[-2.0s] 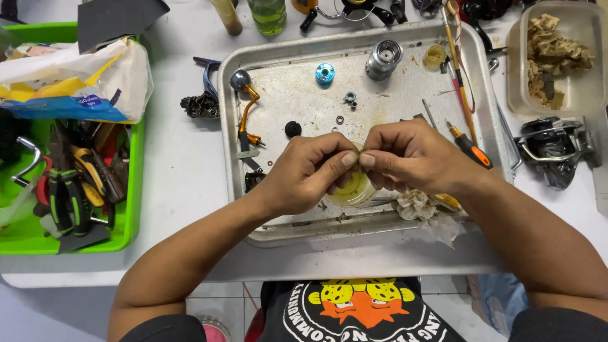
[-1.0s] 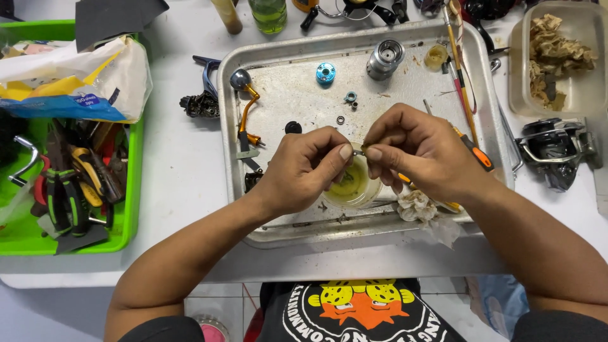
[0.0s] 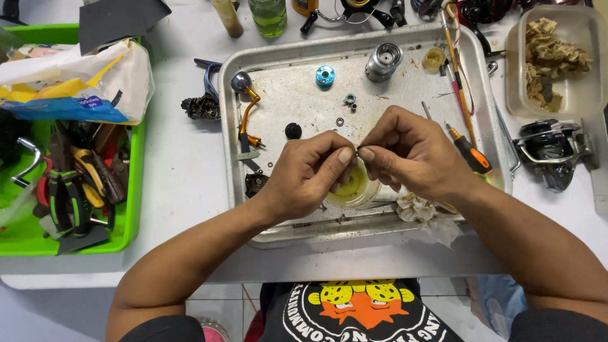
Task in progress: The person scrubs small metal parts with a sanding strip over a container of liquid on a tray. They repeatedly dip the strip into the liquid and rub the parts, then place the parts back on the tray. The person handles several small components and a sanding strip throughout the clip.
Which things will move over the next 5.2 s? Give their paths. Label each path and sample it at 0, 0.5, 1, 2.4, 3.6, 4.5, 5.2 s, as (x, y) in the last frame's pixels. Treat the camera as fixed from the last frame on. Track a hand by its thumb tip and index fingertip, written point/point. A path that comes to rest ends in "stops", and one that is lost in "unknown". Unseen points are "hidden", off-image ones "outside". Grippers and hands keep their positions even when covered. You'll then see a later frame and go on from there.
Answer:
small metal shaft part: (355, 151) (356, 150) (356, 148) (356, 150) (354, 163) (355, 159) (349, 177)
small tan sandpaper piece: (360, 148) (360, 140) (362, 141) (363, 141) (358, 165) (357, 152) (354, 176)
left hand: (345, 151)/(358, 162) (348, 149)/(360, 157) (348, 148)/(358, 155) (349, 151)/(359, 155) (351, 152)/(357, 161) (357, 167)/(356, 170) (350, 188)/(344, 192)
right hand: (365, 154)/(365, 148) (363, 146)/(366, 139) (365, 147)/(369, 139) (367, 145)/(374, 143) (360, 168)/(366, 165) (360, 156)/(362, 144) (359, 173)/(352, 166)

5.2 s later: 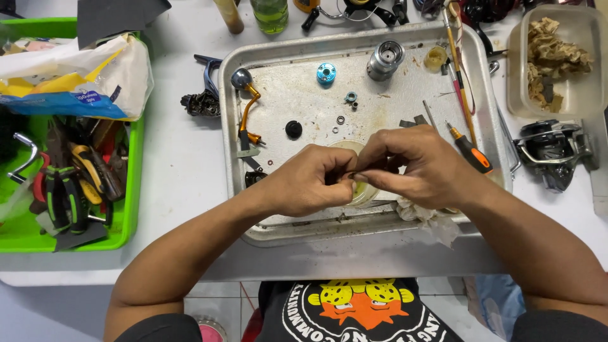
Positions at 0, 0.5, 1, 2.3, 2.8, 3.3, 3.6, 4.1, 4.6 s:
small metal shaft part: (351, 176) (353, 174) (356, 160) (358, 157) (359, 161) (358, 158) (355, 150) (355, 159) (353, 149)
small tan sandpaper piece: (355, 174) (358, 171) (370, 143) (362, 149) (363, 155) (364, 152) (369, 143) (360, 155) (368, 143)
left hand: (351, 186)/(346, 190) (349, 186)/(344, 190) (346, 172)/(344, 176) (354, 164)/(356, 173) (357, 166)/(356, 176) (354, 162)/(355, 174) (346, 158)/(347, 171) (352, 165)/(353, 176) (348, 155)/(349, 171)
right hand: (361, 171)/(354, 164) (367, 171)/(362, 165) (377, 145)/(378, 139) (369, 157)/(373, 149) (366, 159)/(368, 156) (369, 157)/(375, 153) (374, 147)/(376, 141) (363, 159)/(368, 155) (371, 148)/(371, 133)

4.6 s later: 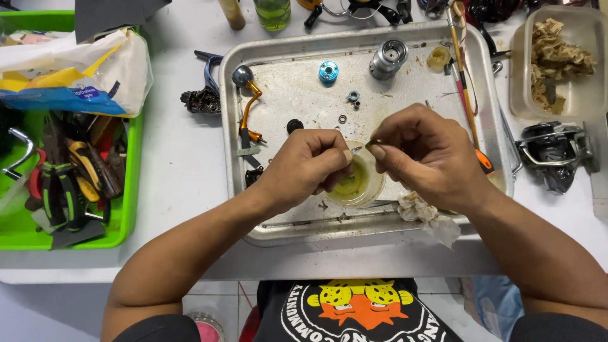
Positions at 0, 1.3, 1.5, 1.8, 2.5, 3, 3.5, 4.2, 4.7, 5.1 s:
small metal shaft part: (356, 149) (342, 139) (345, 141) (345, 141) (352, 143) (356, 157) (359, 157) (358, 156) (359, 159) (342, 125)
small tan sandpaper piece: (371, 143) hidden hidden hidden (365, 136) (359, 153) (365, 154) (363, 153) (375, 140) (402, 117)
left hand: (351, 155)/(352, 171) (341, 147)/(347, 161) (343, 150)/(349, 164) (342, 150)/(351, 163) (344, 153)/(352, 164) (352, 162)/(354, 175) (353, 161)/(353, 175) (355, 160)/(353, 172) (356, 165)/(356, 177) (339, 134)/(336, 146)
right hand: (374, 148)/(375, 134) (359, 149)/(345, 141) (362, 145)/(350, 137) (361, 145)/(348, 138) (371, 141)/(362, 130) (363, 155)/(362, 146) (366, 157)/(372, 153) (364, 155)/(373, 152) (379, 140)/(384, 134) (402, 118)/(403, 113)

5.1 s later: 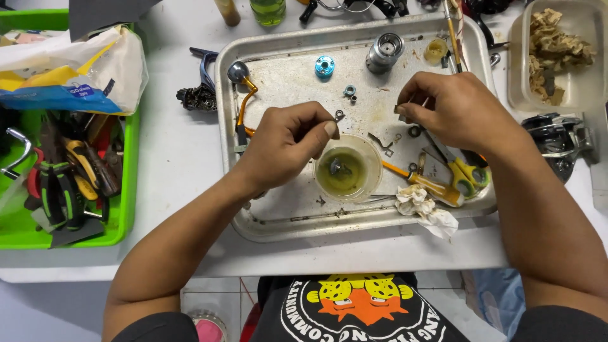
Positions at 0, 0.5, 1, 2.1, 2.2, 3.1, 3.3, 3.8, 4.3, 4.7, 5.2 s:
small metal shaft part: (337, 119) (325, 100) (271, 88) (255, 90) (255, 90) (265, 98) (268, 101) (263, 96) (262, 98) (269, 103) (272, 104)
small tan sandpaper piece: (399, 110) (390, 120) stops
clear round plastic cup of yellow liquid: (348, 168) (348, 168) (348, 168) (379, 93) (375, 99) (346, 169) stops
left hand: (334, 128)/(332, 140) (320, 109)/(319, 116) (266, 94)/(261, 100) (250, 95)/(247, 102) (249, 95)/(245, 103) (257, 103)/(256, 110) (260, 106)/(259, 114) (256, 102)/(256, 105) (255, 103)/(254, 108) (263, 108)/(260, 115) (263, 107)/(265, 108)
right hand: (399, 112)/(400, 107) (422, 86)/(429, 80) (385, 96)/(396, 95) (382, 145)/(374, 29) (376, 148)/(365, 30) (407, 124)/(423, 48) (454, 60)/(469, 72) (415, 116)/(414, 102) (421, 109)/(418, 95) (404, 124)/(400, 106) (400, 117)/(400, 110)

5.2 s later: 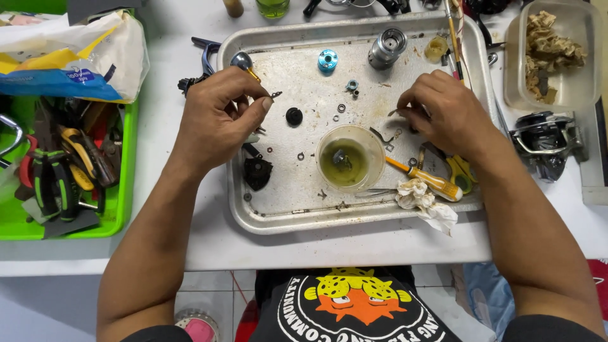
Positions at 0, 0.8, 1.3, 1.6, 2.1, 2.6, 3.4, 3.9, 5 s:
small metal shaft part: (275, 95) (269, 90) (201, 53) (203, 54) (221, 68) (346, 145) (353, 157) (359, 149) (349, 158)
small tan sandpaper piece: (392, 112) (381, 105) stops
gray-green sanding strip: (252, 138) (252, 138) (252, 138) (249, 140) (244, 144) (349, 141) (351, 146) (357, 144) (346, 147)
left hand: (267, 98)/(269, 99) (260, 95)/(259, 101) (193, 53)/(198, 60) (195, 54)/(197, 62) (212, 67)/(215, 76) (344, 149)/(342, 158) (351, 154)/(355, 160) (359, 145)/(360, 157) (348, 154)/(347, 167)
right hand: (400, 112)/(400, 106) (402, 100)/(401, 95) (273, 130)/(270, 130) (253, 122)/(265, 134) (248, 136)/(250, 133) (354, 142)/(359, 138) (357, 156)/(356, 163) (364, 151)/(361, 163) (353, 159)/(356, 176)

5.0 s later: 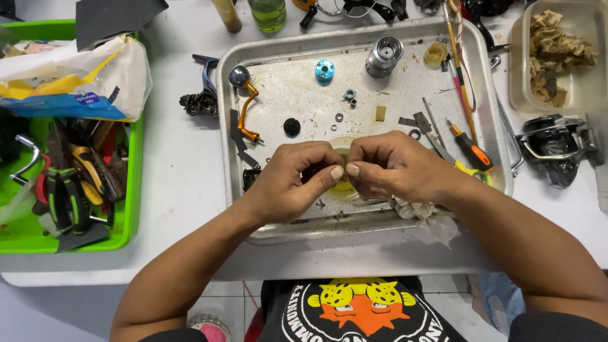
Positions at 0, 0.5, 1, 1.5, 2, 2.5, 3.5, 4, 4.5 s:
right hand: (349, 170)/(353, 186) (349, 170)/(352, 181) (350, 166)/(351, 179) (349, 168)/(352, 179) (351, 168)/(350, 178) (350, 166)/(350, 178) (349, 166)/(345, 173) (349, 169)/(357, 180) (347, 169)/(357, 181)

